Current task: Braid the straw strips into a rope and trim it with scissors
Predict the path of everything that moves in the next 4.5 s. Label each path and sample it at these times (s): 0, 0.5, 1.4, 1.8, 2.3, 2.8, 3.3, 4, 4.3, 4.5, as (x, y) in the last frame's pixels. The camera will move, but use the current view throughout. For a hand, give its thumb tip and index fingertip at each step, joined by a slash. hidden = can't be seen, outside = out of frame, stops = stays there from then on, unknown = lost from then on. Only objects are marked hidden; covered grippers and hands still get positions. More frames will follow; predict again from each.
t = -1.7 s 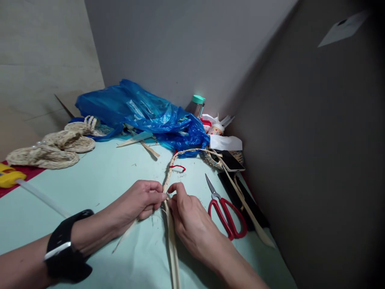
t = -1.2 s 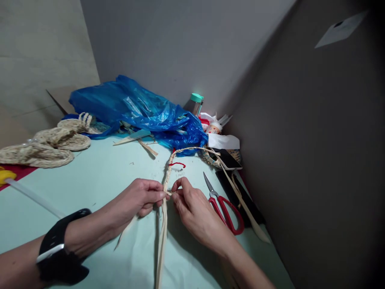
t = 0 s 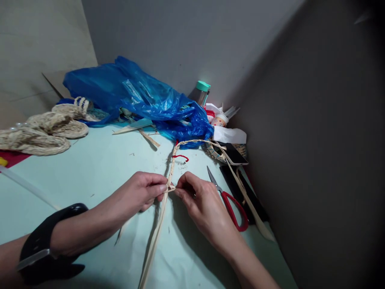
left hand: (170, 187)/(166, 196) (175, 190)/(174, 190) (169, 189)/(173, 177) (169, 188)/(172, 178) (171, 191)/(171, 195) (167, 191)/(165, 195) (166, 191)/(163, 194) (168, 199)/(166, 196) (164, 195)/(165, 198) (162, 193)/(164, 198)
right hand: (179, 191)/(178, 197) (180, 190)/(177, 200) (177, 186)/(177, 193) (180, 188)/(171, 190) (180, 192)/(178, 198) (174, 200)/(173, 205) (165, 205)/(159, 202) (166, 188)/(164, 208) (166, 190)/(164, 211) (166, 192)/(165, 214)

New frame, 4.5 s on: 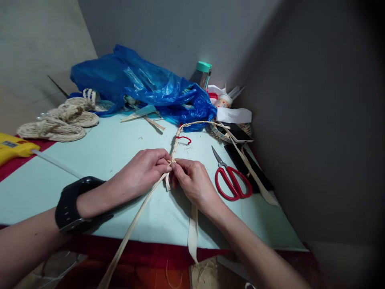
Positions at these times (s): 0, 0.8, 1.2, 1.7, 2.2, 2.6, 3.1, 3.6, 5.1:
left hand: (170, 164)/(172, 169) (174, 181)/(178, 182) (175, 162)/(176, 163) (176, 166)/(176, 164) (174, 166)/(175, 171) (171, 166)/(168, 169) (173, 165)/(173, 161) (166, 167)/(164, 177) (177, 171)/(173, 178)
right hand: (173, 163)/(174, 181) (176, 160)/(165, 166) (178, 158)/(178, 172) (176, 165)/(170, 163) (185, 177)/(179, 175) (166, 182)/(168, 162) (171, 167)/(168, 171) (174, 166)/(171, 180) (181, 174)/(178, 166)

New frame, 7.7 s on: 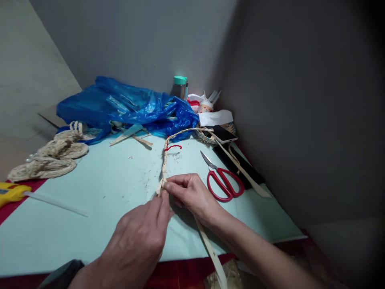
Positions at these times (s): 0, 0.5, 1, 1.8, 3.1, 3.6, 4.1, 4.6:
braided straw rope: (164, 164) (167, 161) (167, 164) (162, 165) (164, 156) (165, 153) (165, 156) hidden
left hand: (165, 215)/(173, 206) (173, 182)/(172, 188) (172, 185)/(167, 196) (167, 189)/(157, 196) (171, 190)/(166, 194) (171, 192)/(170, 190) (168, 184)/(168, 189) unknown
right hand: (165, 184)/(165, 200) (169, 185)/(166, 199) (172, 189)/(170, 190) (177, 214)/(163, 208) (158, 182)/(152, 180) (162, 166)/(160, 164) (170, 155)/(171, 159) (230, 148)/(222, 147)

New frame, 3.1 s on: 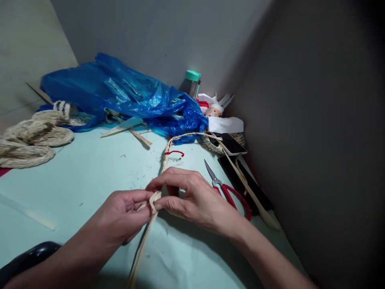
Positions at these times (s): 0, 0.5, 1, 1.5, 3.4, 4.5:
braided straw rope: (165, 165) (167, 160) (166, 165) hidden (162, 167) (166, 175)
red-handled scissors: (224, 189) (224, 189) (224, 189) (224, 189) (196, 217) (192, 225)
left hand: (168, 212)/(160, 213) (167, 212)/(166, 209) (166, 202)/(165, 207) unknown
right hand: (154, 201)/(146, 196) (161, 179)/(159, 175) (174, 166)/(174, 170) (248, 169)/(237, 165) (205, 230)/(195, 209) (207, 237)/(199, 247)

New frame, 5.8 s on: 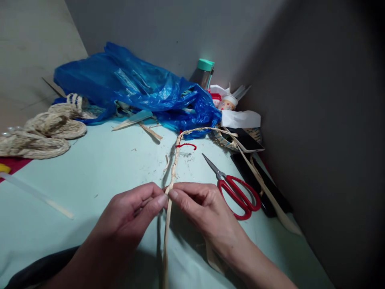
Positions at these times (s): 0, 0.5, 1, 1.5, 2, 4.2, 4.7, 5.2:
long single straw strip: (266, 191) (266, 191) (266, 191) (266, 191) (266, 191) (266, 191) (247, 153) (276, 204)
left hand: (169, 192)/(163, 215) (172, 203)/(168, 200) (168, 186)/(165, 199) (166, 192)/(164, 202) (164, 193)/(150, 202) unknown
right hand: (170, 191)/(167, 215) (173, 196)/(176, 215) (172, 199)/(173, 216) (169, 194)/(167, 213) (168, 196)/(164, 211) (172, 197)/(166, 207) (248, 169)/(242, 168) (259, 161)/(256, 171)

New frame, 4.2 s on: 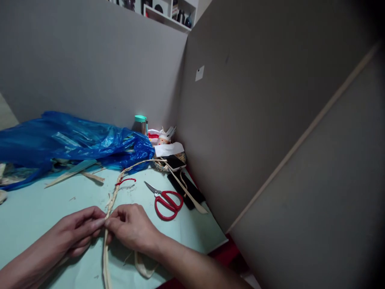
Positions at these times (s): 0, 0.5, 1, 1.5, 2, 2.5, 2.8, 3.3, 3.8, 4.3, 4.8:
braided straw rope: (114, 197) (110, 201) (108, 200) (103, 205) (102, 201) (99, 201) (99, 199) (98, 201) (99, 202) (101, 202) (103, 205)
long single straw strip: (186, 191) (170, 172) (168, 196) (117, 287) outside outside outside outside outside outside outside
right hand: (109, 224)/(104, 235) (172, 183)/(171, 183) (155, 176)/(158, 182) (106, 238)/(113, 248) (96, 252)/(100, 262) (100, 228)/(107, 231) (96, 219)/(99, 223) (93, 221)/(101, 224) (94, 219)/(102, 228) (98, 224)/(102, 231) (97, 232)/(104, 237)

